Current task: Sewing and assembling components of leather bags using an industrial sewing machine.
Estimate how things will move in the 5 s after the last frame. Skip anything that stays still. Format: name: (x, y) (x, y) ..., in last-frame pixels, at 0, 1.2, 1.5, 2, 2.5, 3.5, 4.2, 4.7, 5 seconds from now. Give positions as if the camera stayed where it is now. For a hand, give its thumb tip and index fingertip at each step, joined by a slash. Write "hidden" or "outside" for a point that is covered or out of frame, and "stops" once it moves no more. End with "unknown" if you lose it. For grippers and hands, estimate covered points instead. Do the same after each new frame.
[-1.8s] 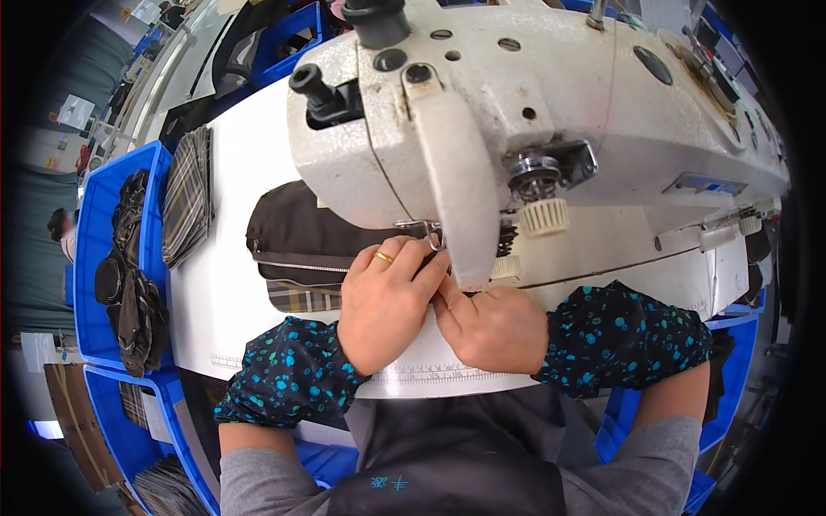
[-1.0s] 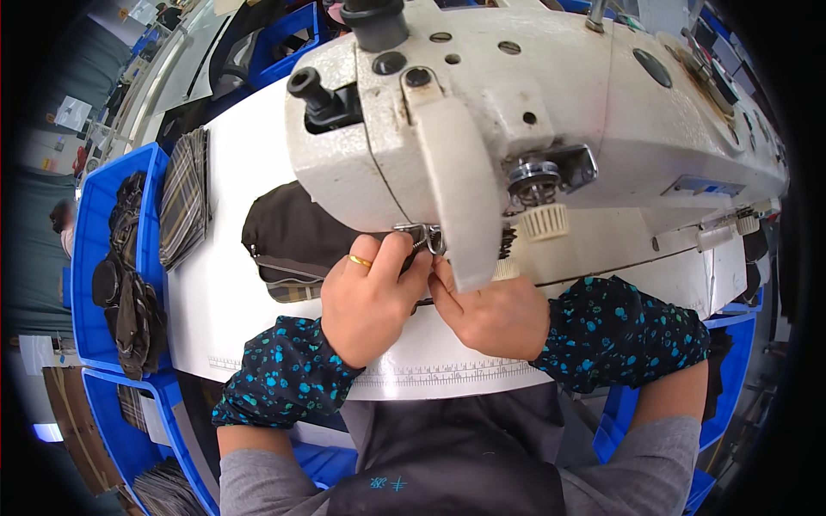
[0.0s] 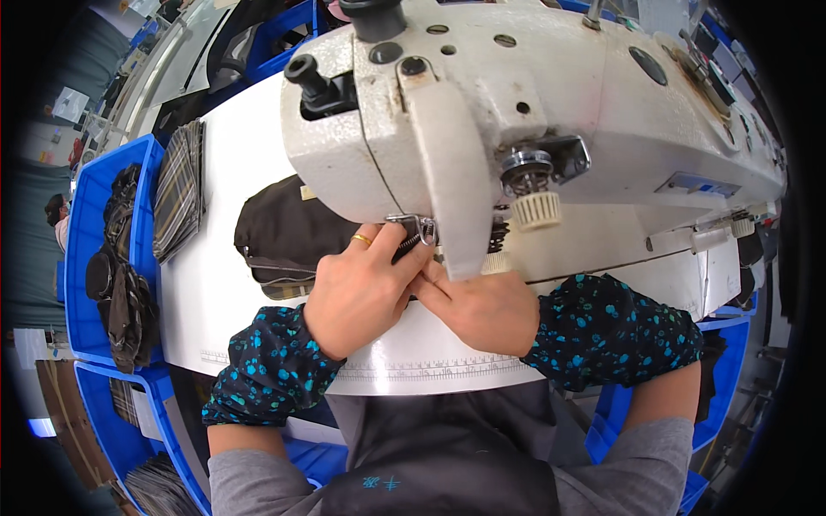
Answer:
dark brown zippered pouch with beige label: (314, 237) (345, 283) (373, 326) (372, 311) (366, 280) (359, 273) (373, 270) (361, 250) (356, 235)
left hand: (400, 283)/(428, 241) (407, 271)/(429, 241) (412, 259)/(420, 237) (354, 254)/(360, 239) (406, 321)/(428, 293) (417, 321)/(436, 286) (401, 272)/(406, 251) (332, 202)/(318, 197) (384, 284)/(398, 290)
right hand: (438, 304)/(425, 280) (449, 296)/(449, 285) (457, 278)/(439, 263) (448, 255)/(421, 239) (444, 353)/(448, 341) (452, 359)/(450, 337) (448, 296)/(448, 286) (445, 335)/(446, 325) (444, 333)/(454, 326)

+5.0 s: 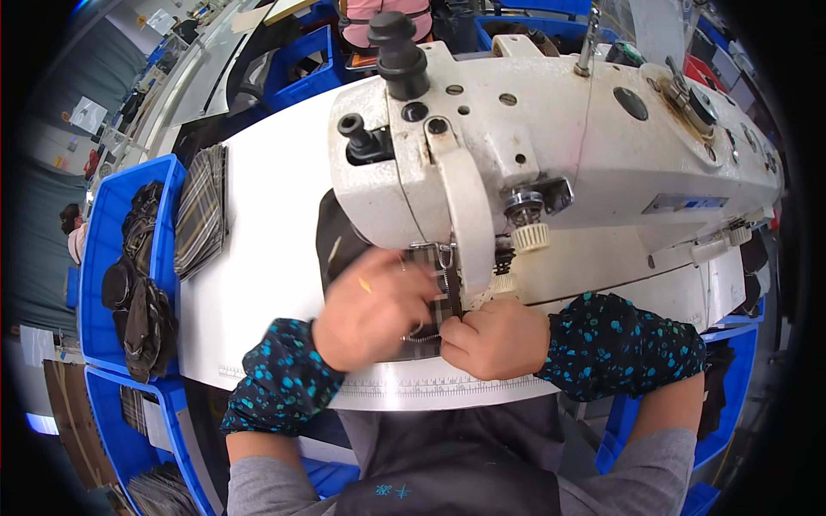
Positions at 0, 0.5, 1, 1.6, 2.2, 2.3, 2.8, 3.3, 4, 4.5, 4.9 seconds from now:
dark brown zippered pouch with beige label: (377, 261) (382, 264) (386, 267) (380, 273) (386, 268) (386, 258) (367, 245) (365, 245) (353, 265) (345, 258) (354, 270)
left hand: (404, 305)/(416, 311) (417, 321)/(443, 295) (415, 331)/(430, 320) (425, 359)/(447, 336) (433, 340)/(450, 322) (433, 324)/(450, 307) (421, 293)/(446, 268) (421, 299)/(443, 272) (435, 299)/(443, 269) (415, 296)/(429, 262) (424, 313)/(442, 274)
right hand: (458, 351)/(468, 345) (471, 333)/(462, 319) (468, 341)/(459, 326) (471, 368)/(468, 355) (472, 358)/(460, 336) (469, 346)/(463, 328) (468, 312)/(449, 277) (469, 314)/(448, 278) (468, 302)/(468, 299) (457, 306)/(434, 281) (461, 317)/(451, 300)

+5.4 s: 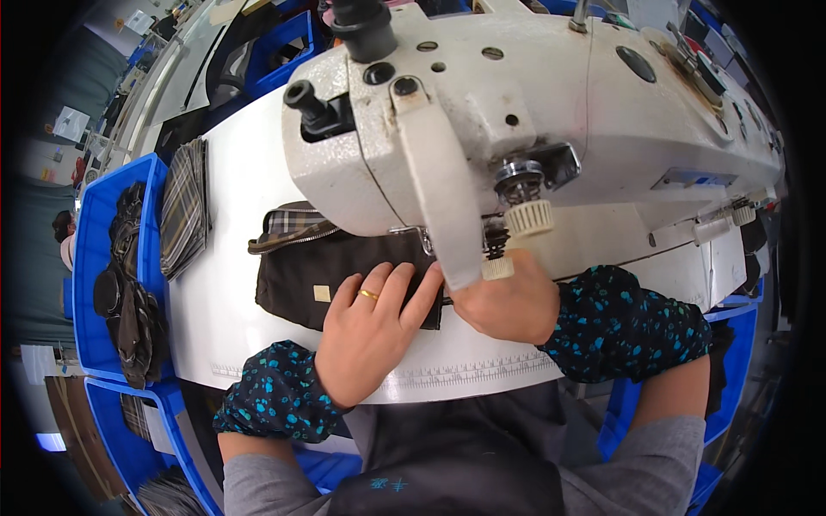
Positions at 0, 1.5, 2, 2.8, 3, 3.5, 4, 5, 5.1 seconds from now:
dark brown zippered pouch with beige label: (346, 262) (350, 265) (344, 256) (341, 257) (341, 254) (341, 245) (344, 249) (326, 238) (325, 238)
left hand: (403, 307)/(438, 260) (424, 299)/(442, 263) (421, 281)/(437, 246) (431, 278)/(438, 238) (430, 278)/(439, 236) (415, 285)/(429, 253) (425, 286)/(442, 260) (412, 271)/(426, 246) (413, 271)/(427, 247)
right hand: (459, 291)/(463, 290) (456, 329)/(450, 306) (457, 313)/(454, 291) (462, 307)/(458, 288) (464, 304)/(457, 284) (463, 303)/(450, 280) (458, 319)/(448, 298) (456, 296)/(440, 269) (456, 296)/(441, 269)

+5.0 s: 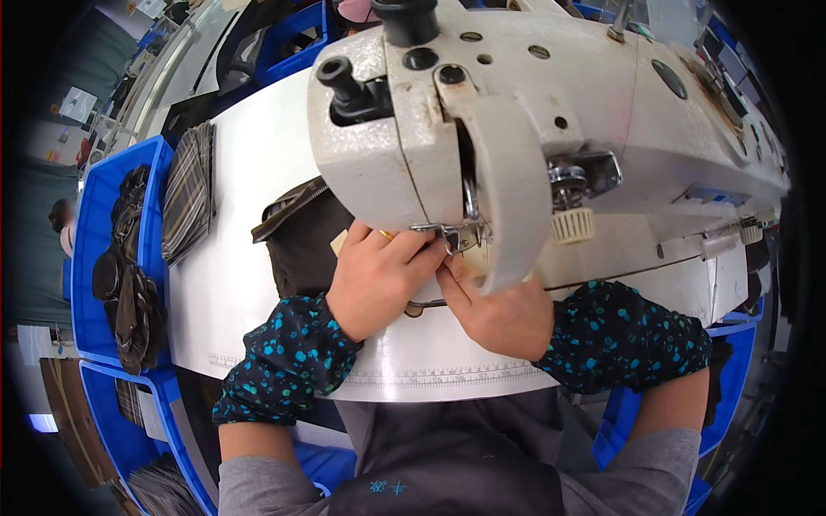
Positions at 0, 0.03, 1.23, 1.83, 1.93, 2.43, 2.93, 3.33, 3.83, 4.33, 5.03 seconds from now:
dark brown zippered pouch with beige label: (333, 230) (333, 230) (321, 233) (385, 328) (384, 329) (392, 333) (398, 330) (404, 301) (404, 292) (408, 299) (392, 310)
left hand: (419, 267)/(435, 244) (420, 268)/(435, 244) (401, 258)/(423, 234) (431, 275)/(420, 255) (430, 273)/(427, 250) (427, 284)/(444, 254) (443, 273)/(447, 246) outside unknown
right hand: (462, 296)/(448, 267) (462, 296)/(449, 268) (458, 296)/(447, 274) (450, 332)/(435, 303) (449, 331)/(435, 302) (456, 338)/(450, 309) (469, 318)/(459, 294) (479, 305)/(468, 286) (482, 296)/(466, 277) (479, 297)/(470, 282) (462, 395)/(462, 378)

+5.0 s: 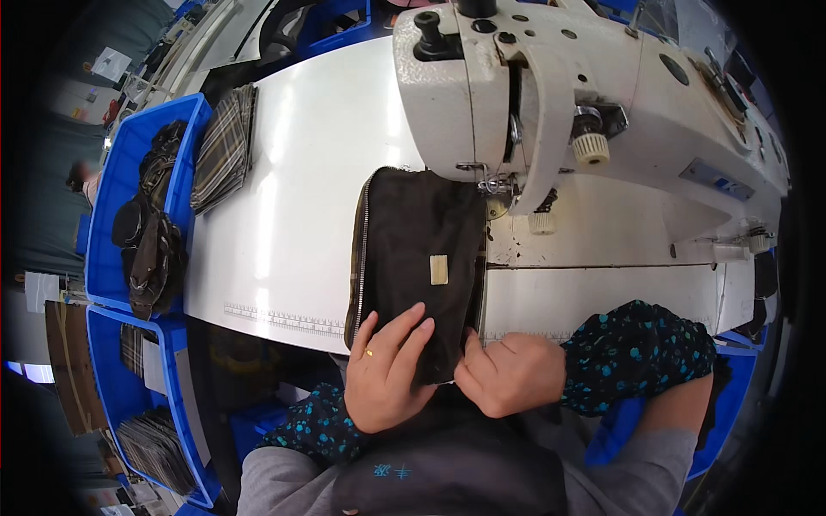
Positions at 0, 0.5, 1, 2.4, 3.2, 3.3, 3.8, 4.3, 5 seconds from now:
dark brown zippered pouch with beige label: (417, 271) (417, 271) (415, 270) (417, 265) (416, 211) (419, 206) (417, 211) (417, 212) (412, 191)
left hand: (434, 373)/(439, 324) (420, 369)/(432, 356) (415, 379)/(426, 365) (451, 326)/(465, 286) (451, 259)/(467, 235) (449, 272)/(467, 250) (434, 308)/(449, 287) (434, 306)/(458, 280) (449, 270)/(472, 242)
right hand: (474, 364)/(476, 347) (481, 357)/(475, 344) (470, 360)/(458, 358) (478, 397)/(471, 372) (486, 319)/(484, 293) (483, 315)/(483, 290) (488, 313)/(481, 287) (490, 311)/(483, 295) (490, 281)/(494, 281)

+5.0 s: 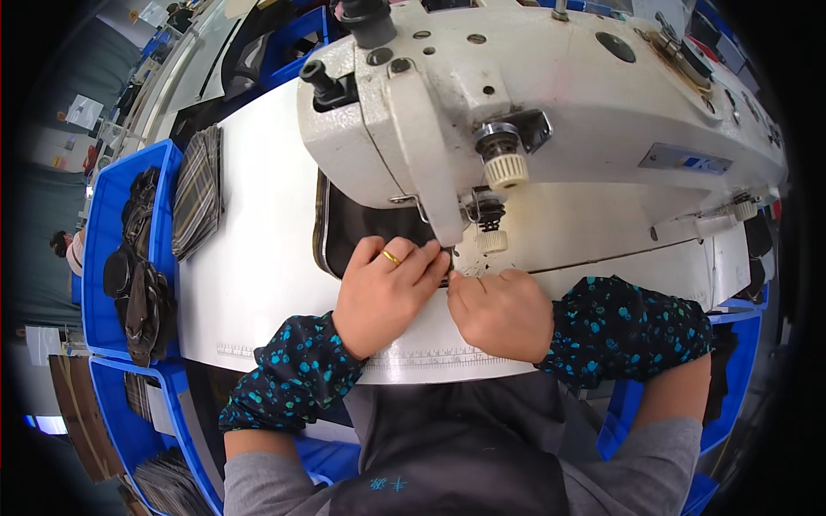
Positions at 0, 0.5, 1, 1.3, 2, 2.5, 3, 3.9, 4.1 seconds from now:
dark brown zippered pouch with beige label: (374, 217) (344, 199) (352, 229) (442, 332) (671, 388) hidden hidden hidden hidden
plaid fabric panel: (197, 191) (197, 191) (197, 191) (197, 191) (197, 191) (197, 191) (200, 186) (354, 274) (355, 272)
dark zippered bag panel with plaid lining: (148, 311) (148, 311) (148, 311) (148, 311) (148, 311) (148, 311) (148, 311) (148, 303) (98, 303)
left hand: (421, 289)/(441, 258) (406, 239)/(427, 219) (408, 299)/(429, 274) (470, 418)/(483, 418) (409, 346)/(414, 340) (298, 271)/(296, 255) (222, 200)/(218, 200) (155, 318)/(143, 311) (86, 321)/(87, 323)
right hand: (464, 294)/(468, 293) (465, 302)/(475, 304) (448, 275)/(455, 272) (492, 352)/(479, 334) (679, 414)/(693, 391) (674, 367)/(682, 362) (662, 332)/(669, 310) (448, 324)/(445, 297) (450, 320)/(444, 295)

